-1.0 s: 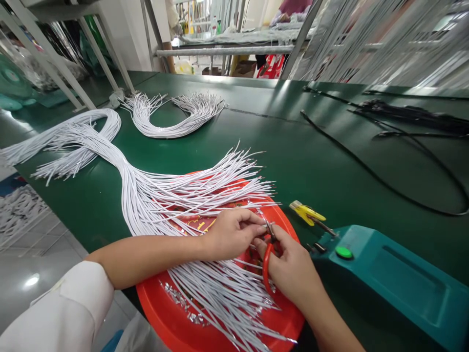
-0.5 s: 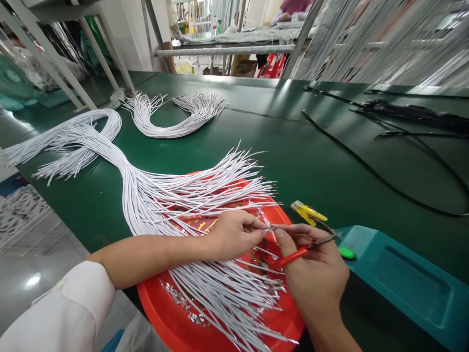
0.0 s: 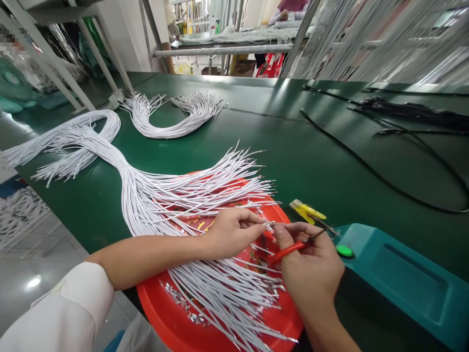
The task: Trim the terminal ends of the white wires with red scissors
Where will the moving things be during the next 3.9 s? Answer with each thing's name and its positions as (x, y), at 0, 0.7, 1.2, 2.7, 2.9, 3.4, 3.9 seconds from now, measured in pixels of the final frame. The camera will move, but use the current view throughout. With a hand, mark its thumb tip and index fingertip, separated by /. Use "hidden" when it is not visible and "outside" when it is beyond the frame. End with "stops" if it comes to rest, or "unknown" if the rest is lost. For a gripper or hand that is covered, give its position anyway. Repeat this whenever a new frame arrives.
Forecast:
red-handled scissors: (293, 245) (284, 249) (305, 244) (296, 244) (302, 240) (305, 243) (311, 245)
single white wire: (266, 225) (266, 227) (265, 228) (268, 227) (267, 226) (265, 223) (255, 166)
left hand: (267, 227)/(269, 228) (264, 229)/(268, 237) (266, 230)/(268, 232) (264, 229)/(269, 232) (262, 228)/(267, 230) (261, 224)/(266, 229) (260, 165)/(261, 166)
right hand: (276, 224)/(286, 226) (276, 233)/(277, 227) (282, 222)/(292, 221) (275, 227)/(284, 226) (282, 222)/(291, 223) (281, 223)/(294, 224) (292, 222)/(299, 223)

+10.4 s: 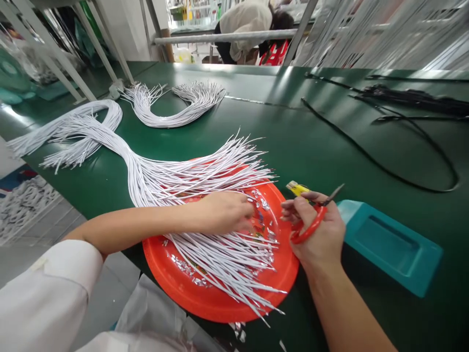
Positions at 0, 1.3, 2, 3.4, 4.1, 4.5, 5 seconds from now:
red-handled scissors: (317, 215) (299, 217) (290, 217) (290, 216) (285, 220) (277, 223) (286, 218)
left hand: (246, 218)/(239, 212) (261, 204)/(270, 207) (261, 208)/(263, 216) (261, 203)/(258, 212) (262, 207)/(260, 214) (260, 206)/(259, 214) (260, 203)/(258, 213)
right hand: (294, 196)/(302, 196) (273, 202)/(289, 200) (268, 203)/(282, 206) (269, 199)/(283, 205) (267, 203)/(279, 208) (267, 205)/(275, 208) (269, 200)/(282, 204)

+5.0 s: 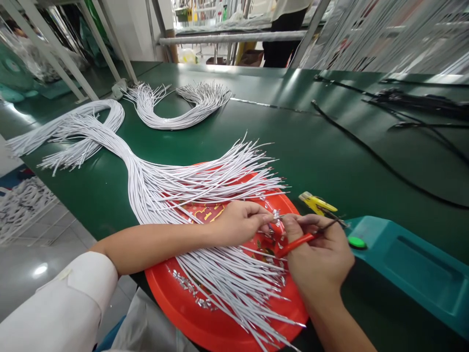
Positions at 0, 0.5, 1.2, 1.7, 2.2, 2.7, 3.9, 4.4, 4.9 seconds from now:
red-handled scissors: (303, 237) (301, 234) (275, 243) (274, 243) (305, 235) (308, 233) (274, 243) (273, 243) (301, 236)
left hand: (272, 217)/(269, 228) (274, 214)/(274, 219) (275, 217)/(277, 218) (267, 216)/(274, 218) (270, 213)/(273, 217) (271, 217)/(273, 223) (273, 216)/(274, 213) stops
right hand: (283, 215)/(297, 220) (279, 216)/(291, 219) (256, 225)/(261, 224) (256, 226)/(260, 226) (281, 213)/(289, 214) (280, 215)/(295, 212) (253, 228)/(259, 223) (258, 229)/(260, 227) (276, 217)/(288, 214)

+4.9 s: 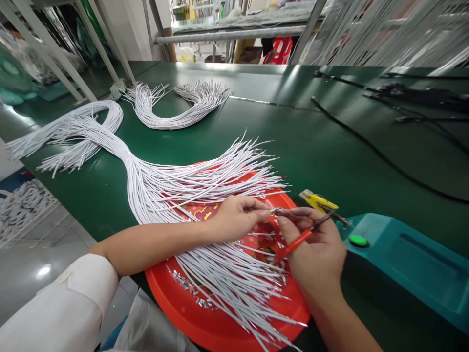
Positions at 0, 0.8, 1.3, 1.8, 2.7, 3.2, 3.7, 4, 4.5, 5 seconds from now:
red-handled scissors: (302, 235) (301, 234) (302, 235) (305, 231) (302, 232) (293, 231) (293, 231) (286, 232) stops
left hand: (272, 215)/(274, 216) (273, 222)/(274, 225) (276, 223)/(272, 233) (273, 216)/(274, 218) (273, 220)/(276, 223) (273, 212)/(274, 212) stops
right hand: (277, 216)/(288, 213) (278, 216)/(293, 220) (278, 216)/(292, 218) (283, 211)/(294, 211) (282, 213)/(292, 216) (278, 222)/(283, 210) (279, 223)/(285, 212) (276, 226)/(279, 215) (277, 226)/(276, 217) (274, 222)/(277, 214)

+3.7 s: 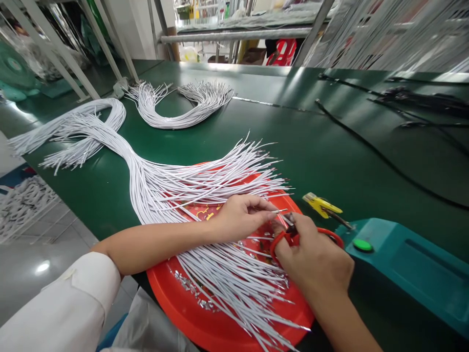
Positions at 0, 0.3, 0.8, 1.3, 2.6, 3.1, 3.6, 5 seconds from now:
red-handled scissors: (296, 234) (288, 235) (287, 235) (290, 236) (309, 236) (296, 241) (287, 237) (288, 237)
single white wire: (276, 211) (276, 213) (275, 213) (276, 211) (277, 221) (276, 209) stops
left hand: (279, 215)/(278, 214) (275, 216)/(279, 217) (277, 216)/(279, 217) (276, 215)/(278, 214) (273, 222)/(280, 227) (275, 214)/(279, 214) stops
right hand: (282, 225)/(288, 215) (278, 228)/(281, 217) (279, 229)/(279, 220) (277, 225)/(279, 216) (286, 216)/(295, 218) (277, 224)/(283, 224) (279, 228)/(280, 218) (282, 229)/(280, 220)

